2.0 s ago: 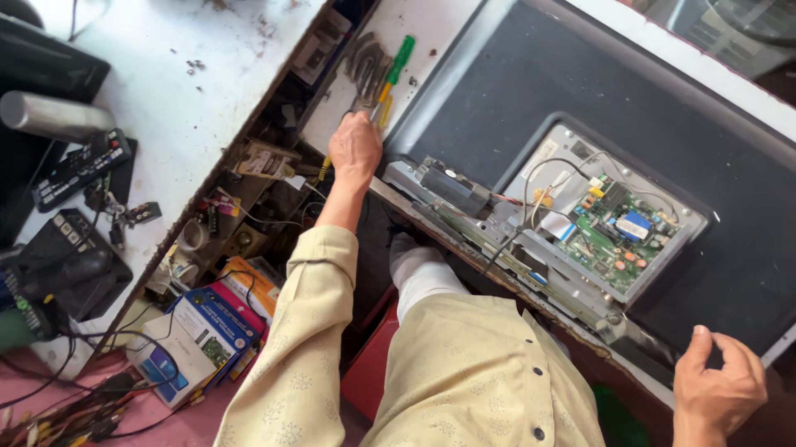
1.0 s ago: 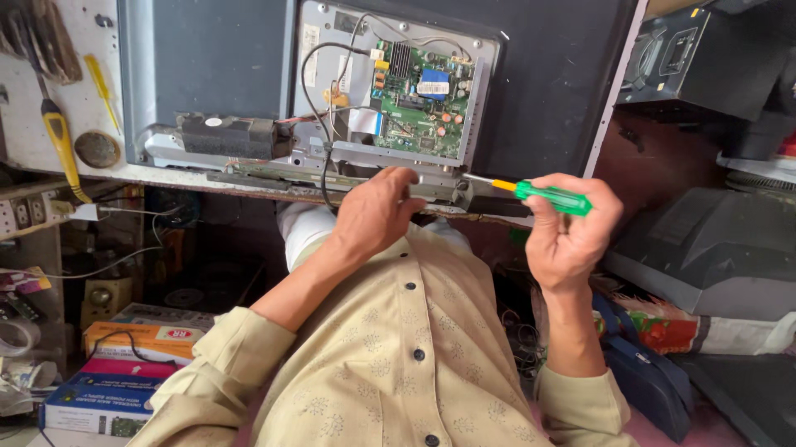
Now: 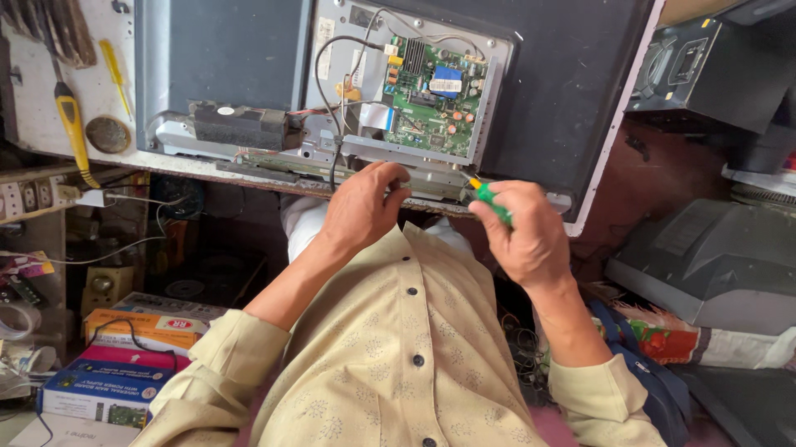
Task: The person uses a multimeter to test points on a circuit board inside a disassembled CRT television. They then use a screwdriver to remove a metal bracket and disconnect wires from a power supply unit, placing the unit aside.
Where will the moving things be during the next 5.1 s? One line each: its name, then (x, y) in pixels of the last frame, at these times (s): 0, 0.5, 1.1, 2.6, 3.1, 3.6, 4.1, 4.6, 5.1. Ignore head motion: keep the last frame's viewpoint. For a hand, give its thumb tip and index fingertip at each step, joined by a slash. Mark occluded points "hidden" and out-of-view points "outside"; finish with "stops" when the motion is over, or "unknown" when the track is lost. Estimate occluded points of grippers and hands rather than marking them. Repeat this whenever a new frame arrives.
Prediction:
green-handled screwdriver: (484, 192) (482, 182) (489, 177) (499, 168) (494, 167) (498, 169) (507, 162) (541, 197) (555, 117)
long metal bracket: (404, 150) (404, 150) (404, 150) (404, 150) (404, 150) (404, 150) (404, 150) (404, 150) (411, 165)
left hand: (406, 192)/(405, 177) (472, 180)/(494, 166) (479, 183)/(484, 160) (437, 202)/(433, 196) (440, 200)/(438, 195) (441, 198)/(440, 195) (445, 197)/(446, 195) (459, 188)/(462, 190) (439, 174)/(437, 152)
right hand: (474, 205)/(502, 194) (490, 201)/(494, 191) (495, 181)/(500, 164) (476, 166)/(491, 145) (475, 173)/(485, 153) (468, 169)/(489, 155) (485, 167)/(500, 147) (515, 199)/(541, 179) (548, 138)/(566, 112)

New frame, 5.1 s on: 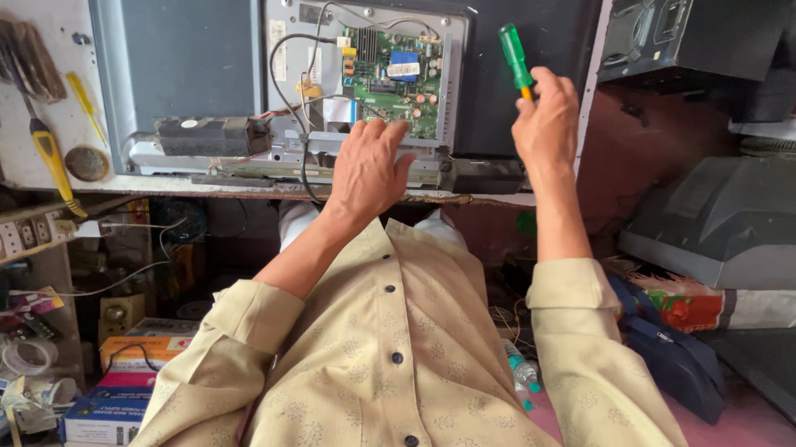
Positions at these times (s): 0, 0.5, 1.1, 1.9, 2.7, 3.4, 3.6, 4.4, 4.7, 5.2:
black speaker box with grey tape: (485, 174) (482, 172) (460, 193) (433, 158) (481, 168) (429, 158) (429, 154) (455, 168) (457, 178) (486, 122)
long metal bracket: (376, 145) (376, 139) (375, 145) (347, 143) (351, 149) (346, 147) (345, 149) (354, 158) stops
left hand: (409, 153)/(403, 131) (390, 161)/(400, 154) (379, 167)/(403, 150) (392, 188)/(398, 169) (387, 195)/(398, 161) (386, 194)/(398, 160) (389, 193)/(397, 161) (325, 118)/(319, 124) (333, 113)/(327, 120) (302, 59)/(311, 80)
right hand: (519, 104)/(532, 74) (449, 196)/(450, 152) (448, 210)/(444, 169) (427, 184)/(401, 155) (468, 181)/(443, 169) (415, 191)/(416, 166) (416, 194)/(419, 166) (447, 193)/(447, 170) (448, 200)/(449, 176) (466, 157)/(483, 99)

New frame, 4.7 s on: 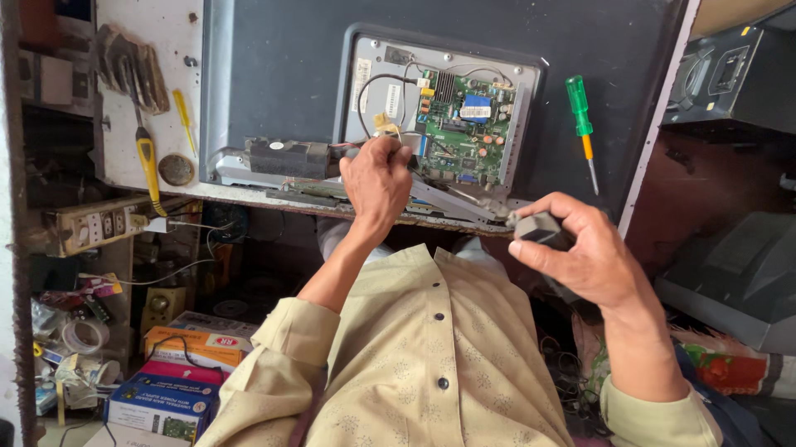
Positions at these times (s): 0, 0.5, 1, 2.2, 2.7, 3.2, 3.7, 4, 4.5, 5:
green-handled screwdriver: (583, 130) (583, 130) (583, 130) (583, 130) (583, 130) (583, 130) (583, 129) (643, 148) (571, 232) (559, 236)
black speaker box with grey tape: (545, 236) (626, 222) (537, 39) (533, 61) stops
long metal bracket: (448, 201) (448, 201) (448, 201) (447, 187) (455, 188) (450, 184) (442, 184) stops
left hand: (406, 149)/(399, 154) (388, 99)/(391, 118) (384, 100)/(388, 90) (421, 195)/(416, 165) (433, 188)/(434, 170) (432, 186)/(434, 162) (440, 221)/(446, 208) (448, 208)/(449, 216) (461, 204)/(466, 210) (461, 209)/(466, 212)
right hand: (518, 247)/(519, 223) (558, 219)/(580, 166) (524, 65)/(537, 10) (498, 198)/(514, 186) (495, 198)/(500, 197) (494, 194)/(503, 196) (574, 136)/(597, 123) (631, 144)/(639, 136) (561, 233)/(589, 220) (547, 239)/(574, 225)

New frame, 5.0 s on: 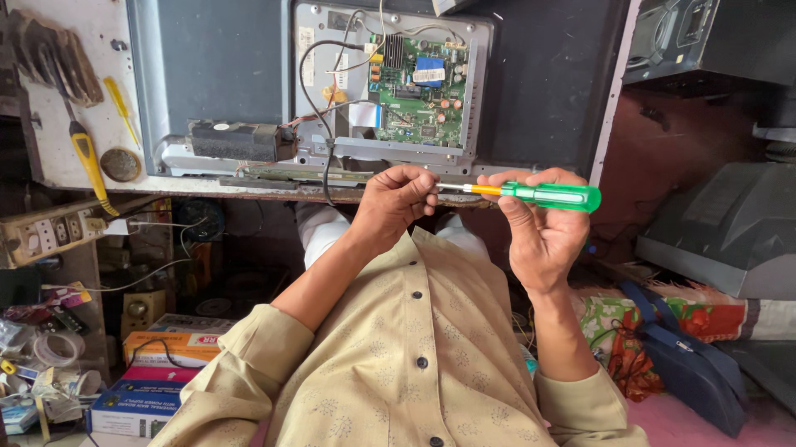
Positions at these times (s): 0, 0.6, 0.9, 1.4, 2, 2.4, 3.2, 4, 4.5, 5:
green-handled screwdriver: (516, 191) (508, 207) (511, 202) (549, 190) (543, 194) (509, 184) (521, 187) (528, 185) (510, 181) (492, 165)
left hand: (425, 177)/(430, 180) (426, 180)/(431, 186) (430, 187)/(434, 192) (436, 182)/(431, 134) (436, 168)/(448, 115) (438, 169)/(447, 113) (433, 161)/(444, 137) (443, 161)/(442, 137) (426, 164)/(436, 130) (415, 164)/(432, 137)
right hand: (505, 196)/(532, 178) (497, 211)/(525, 196) (499, 205)/(528, 192) (538, 192)/(571, 184) (529, 197)/(559, 189) (495, 185)/(522, 177) (507, 190)/(536, 182) (513, 189)/(542, 180) (496, 184)/(523, 175) (476, 169)/(499, 157)

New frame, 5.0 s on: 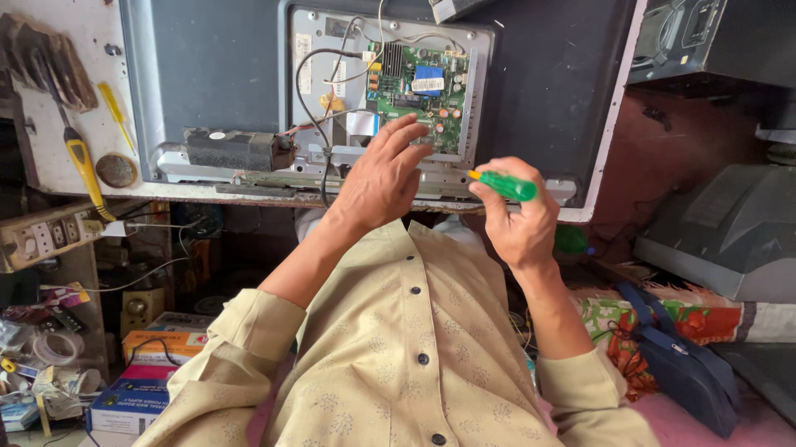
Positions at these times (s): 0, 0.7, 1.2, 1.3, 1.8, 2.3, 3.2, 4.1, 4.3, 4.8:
green-handled screwdriver: (490, 180) (479, 172) (482, 169) (487, 171) (485, 166) (488, 184) (467, 185) (473, 180) (474, 180) (467, 175)
left hand: (414, 174)/(431, 148) (458, 172)/(471, 163) (474, 173)/(481, 165) (473, 174)/(483, 162) (466, 164)/(472, 164) (439, 162)/(445, 151) (335, 218)/(338, 214) (326, 212)/(328, 208) (326, 211)/(328, 208) (262, 179)/(223, 145)
right hand: (474, 182)/(497, 171) (469, 185)/(499, 138) (464, 198)/(509, 133) (475, 186)/(503, 135) (479, 200)/(506, 135) (497, 181)/(519, 176) (486, 182)/(510, 187) (501, 182)/(528, 186) (502, 180)/(532, 190) (485, 170)/(531, 149)

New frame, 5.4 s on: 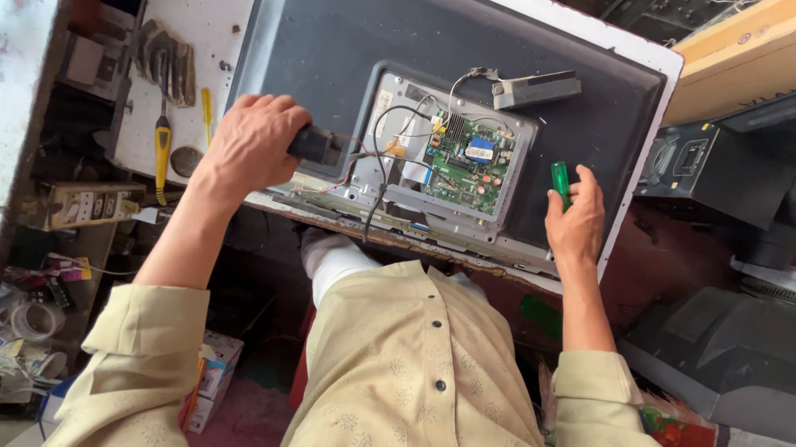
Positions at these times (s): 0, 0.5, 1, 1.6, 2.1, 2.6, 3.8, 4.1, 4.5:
black speaker box with white sticker: (305, 144) (314, 154) (316, 160) (318, 159) (321, 163) (288, 153) stops
thin grey wire: (483, 119) (483, 119) (490, 114) (493, 101) (481, 105) (458, 98) (444, 128) (437, 122) (419, 79)
left hand: (291, 158)/(304, 125) (301, 166)/(307, 133) (306, 172)/(314, 138) (307, 169)/(315, 143) (329, 174)/(322, 132) (415, 74)/(424, 69) (391, 98)/(392, 90) (398, 107)/(396, 107) (403, 88)/(399, 90)
right hand: (554, 193)/(581, 166) (539, 109)/(543, 99) (516, 130)/(520, 127) (533, 121)/(535, 120) (508, 111)/(508, 106) (495, 105)/(492, 98) (481, 138)/(473, 138) (479, 133)/(472, 132) (458, 98)/(452, 95)

